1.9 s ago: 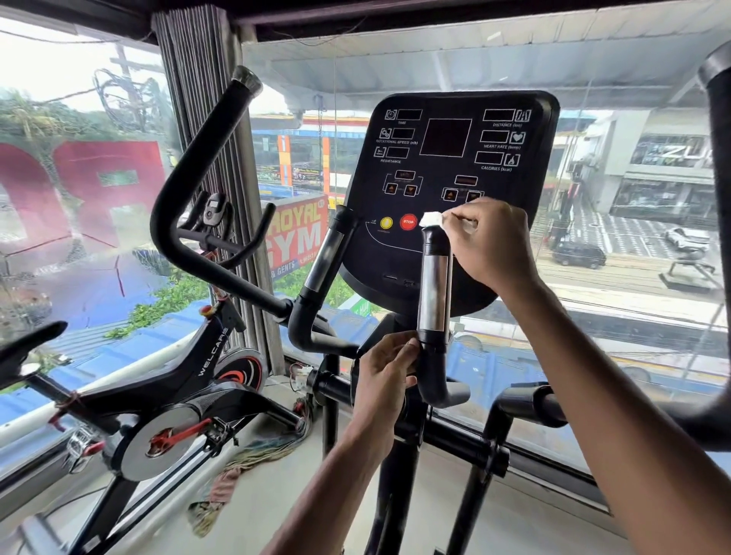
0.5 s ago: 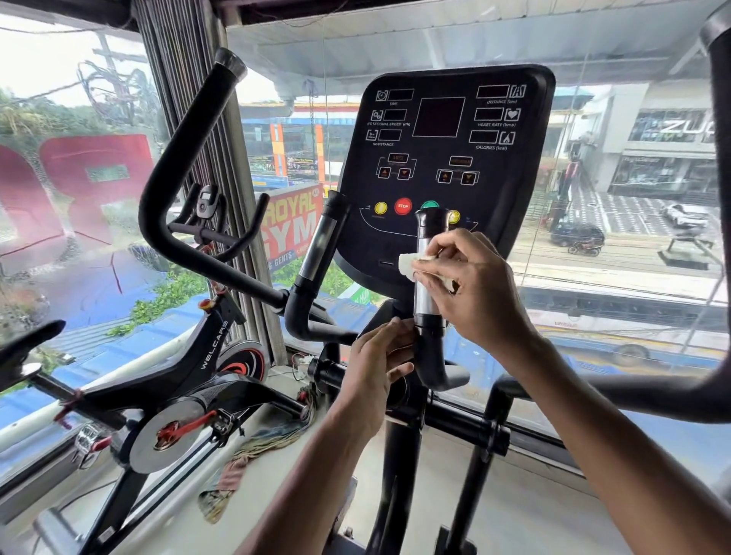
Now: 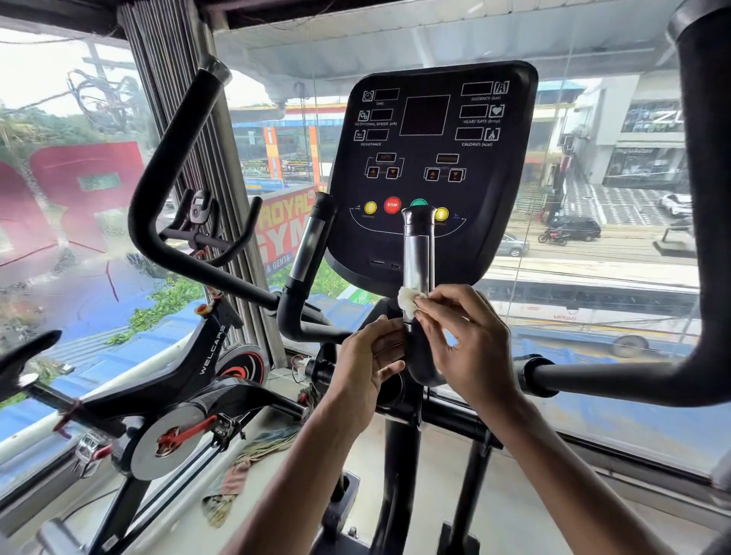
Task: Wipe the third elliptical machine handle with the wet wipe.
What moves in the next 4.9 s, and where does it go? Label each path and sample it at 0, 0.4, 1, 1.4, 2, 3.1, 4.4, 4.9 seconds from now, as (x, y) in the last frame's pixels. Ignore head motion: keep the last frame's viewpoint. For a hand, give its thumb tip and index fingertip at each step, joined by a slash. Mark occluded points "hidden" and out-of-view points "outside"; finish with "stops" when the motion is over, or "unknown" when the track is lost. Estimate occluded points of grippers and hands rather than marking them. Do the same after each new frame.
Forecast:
white wet wipe: (408, 301) (404, 325) (403, 348) (408, 349) (435, 376) (420, 385) (436, 387) (434, 386)
left hand: (389, 324)/(408, 328) (388, 315)/(410, 327) (406, 308)/(420, 323) (402, 308)/(421, 327) (409, 315)/(426, 326) (430, 323)/(429, 325) (434, 327)/(419, 327) (432, 361)/(415, 363)
right hand: (423, 313)/(419, 303) (429, 327)/(425, 313) (418, 366)/(417, 350) (425, 365)/(425, 350) (444, 394)/(445, 387) (431, 382)/(433, 385) (439, 388)/(436, 387) (445, 388)/(441, 388)

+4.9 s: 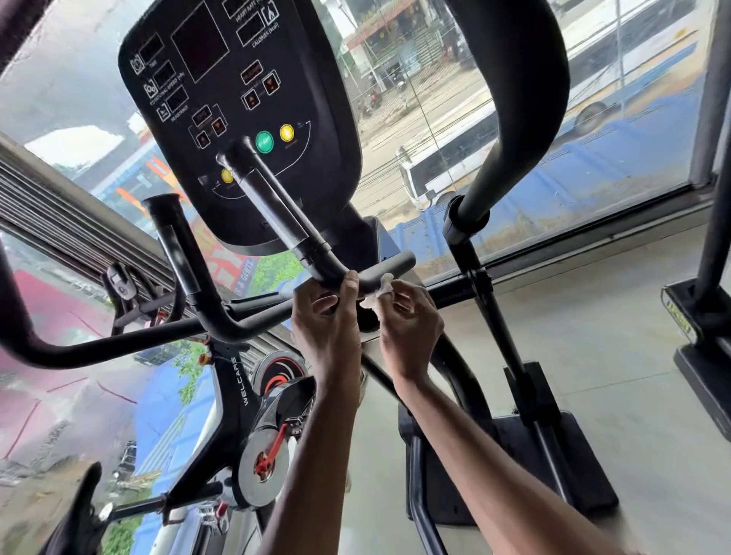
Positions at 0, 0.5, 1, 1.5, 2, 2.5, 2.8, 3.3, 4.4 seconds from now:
white wet wipe: (378, 291) (399, 273) (412, 263) (415, 262) (373, 289) (415, 263) (415, 267) (417, 259) (414, 258)
right hand: (387, 285)/(386, 287) (408, 269)/(406, 269) (418, 266)/(415, 268) (419, 266)/(415, 265) (382, 290)/(379, 282) (421, 263)/(419, 258) (422, 266)/(419, 263) (421, 255)/(418, 250) (433, 266)/(406, 250)

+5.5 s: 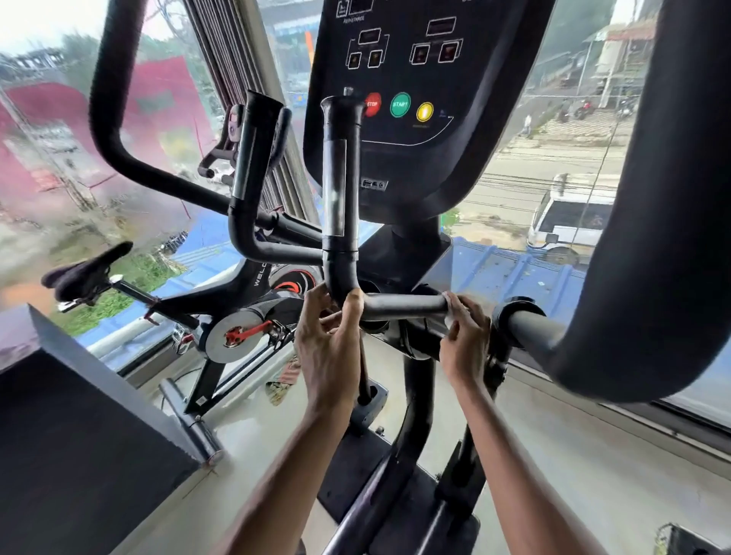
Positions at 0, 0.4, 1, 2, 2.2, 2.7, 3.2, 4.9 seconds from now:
white wet wipe: hidden hidden hidden (391, 296) (392, 294) (420, 299) (392, 305) (369, 187)
left hand: (355, 290)/(355, 289) (354, 291)/(352, 288) (354, 293)/(351, 293) (344, 293)/(352, 291) (346, 294)/(355, 292) (346, 294)/(353, 291) (343, 294)/(351, 290) (336, 253)/(331, 255)
right hand: (463, 322)/(455, 294) (458, 320)/(446, 289) (432, 314)/(415, 288) (401, 310)/(395, 287) (403, 307)/(397, 286) (430, 307)/(426, 288) (393, 304)/(388, 290) (370, 190)/(361, 190)

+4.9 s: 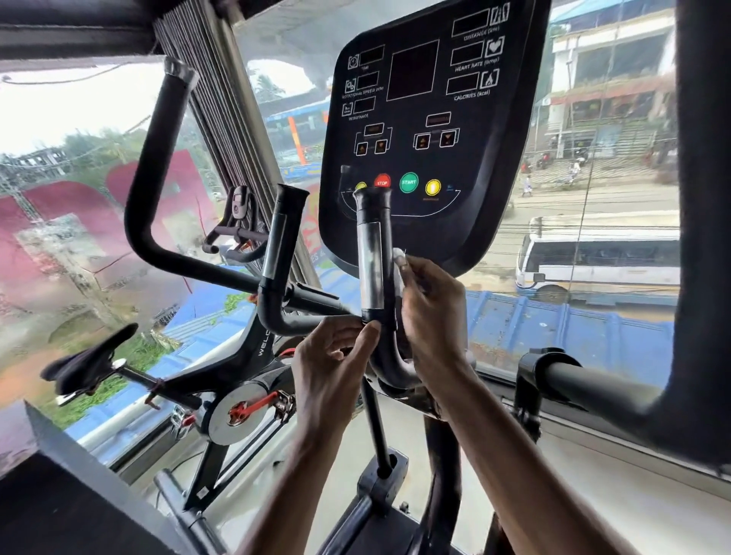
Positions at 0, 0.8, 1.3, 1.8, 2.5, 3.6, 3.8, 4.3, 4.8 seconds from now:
white wet wipe: (399, 259) (395, 242) (388, 335) (398, 370) (395, 434) (424, 366) (438, 363) (445, 363) (455, 358)
left hand: (376, 324)/(370, 326) (362, 329)/(368, 331) (348, 336)/(367, 329) (329, 332)/(361, 329) (390, 438)/(391, 439) (422, 364)/(422, 365) (438, 367)/(440, 369) (441, 376)/(442, 350) (445, 380)/(449, 351)
right hand: (400, 261)/(391, 261) (396, 260)/(401, 244) (389, 358)/(392, 339) (404, 387)/(405, 371) (403, 435)/(400, 428) (399, 386)/(424, 367) (404, 388)/(423, 375) stops

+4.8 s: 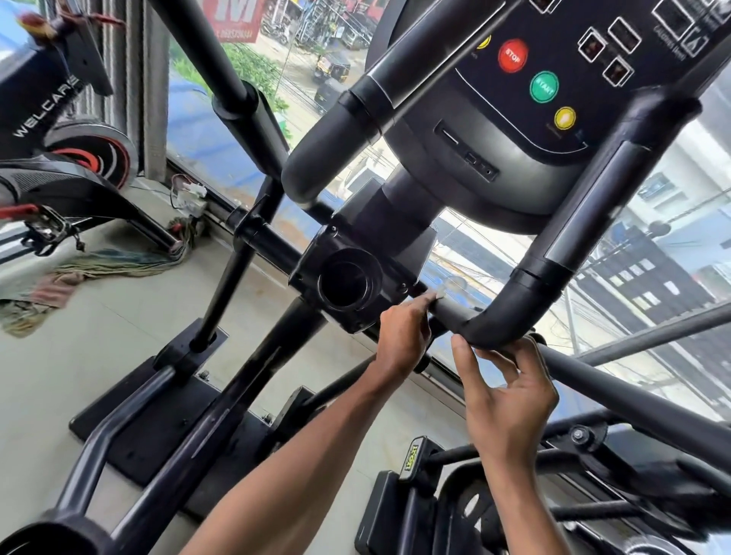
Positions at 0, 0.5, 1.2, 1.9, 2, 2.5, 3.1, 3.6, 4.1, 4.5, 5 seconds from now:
white wet wipe: (435, 298) (444, 311) (460, 303) (471, 319) (464, 316) (477, 314) (465, 319) (450, 299) (472, 314) (449, 304) (430, 292)
left hand: (412, 313)/(431, 288) (427, 329)/(437, 302) (428, 325)/(448, 294) (447, 345)/(451, 313) (440, 338)/(446, 306) (444, 334)/(469, 305) (438, 330)/(456, 306) (424, 310)/(438, 288) (431, 327)/(454, 307) (421, 326)/(441, 294) (416, 314)/(433, 285)
right hand: (464, 340)/(478, 335) (464, 338)/(479, 333) (464, 338)/(479, 334) (516, 343)/(484, 338) (509, 343)/(482, 336) (507, 345)/(480, 334) (509, 344)/(480, 334) (510, 343)/(482, 340) (510, 345)/(484, 341) (505, 344)/(482, 346) (495, 346)/(477, 336)

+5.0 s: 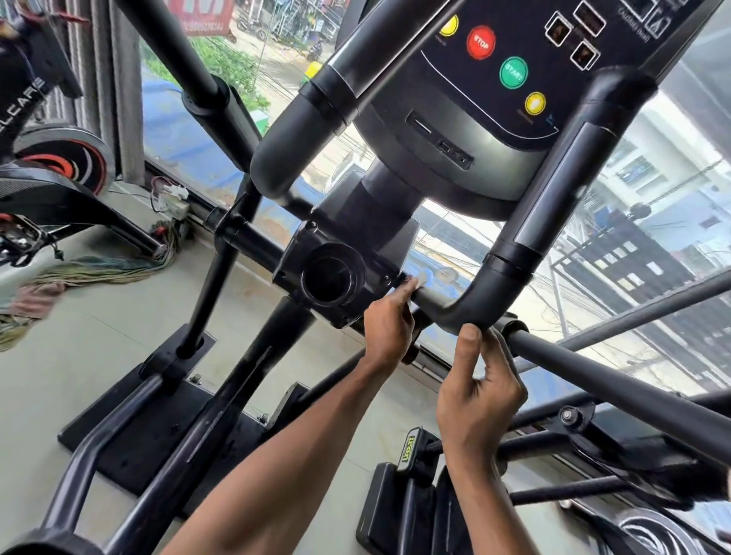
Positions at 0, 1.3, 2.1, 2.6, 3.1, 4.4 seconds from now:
white wet wipe: (413, 283) (474, 281) (531, 169) (577, 74) (493, 222) (190, 544)
left hand: (401, 305)/(416, 275) (471, 265)/(482, 255) (511, 196)/(519, 186) (555, 110)/(557, 98) (476, 245)/(483, 229) (195, 550)/(195, 542)
right hand: (473, 331)/(457, 322) (485, 326)/(463, 307) (481, 327)/(467, 308) (480, 328)/(464, 312) (482, 326)/(466, 305) (192, 524)/(186, 518)

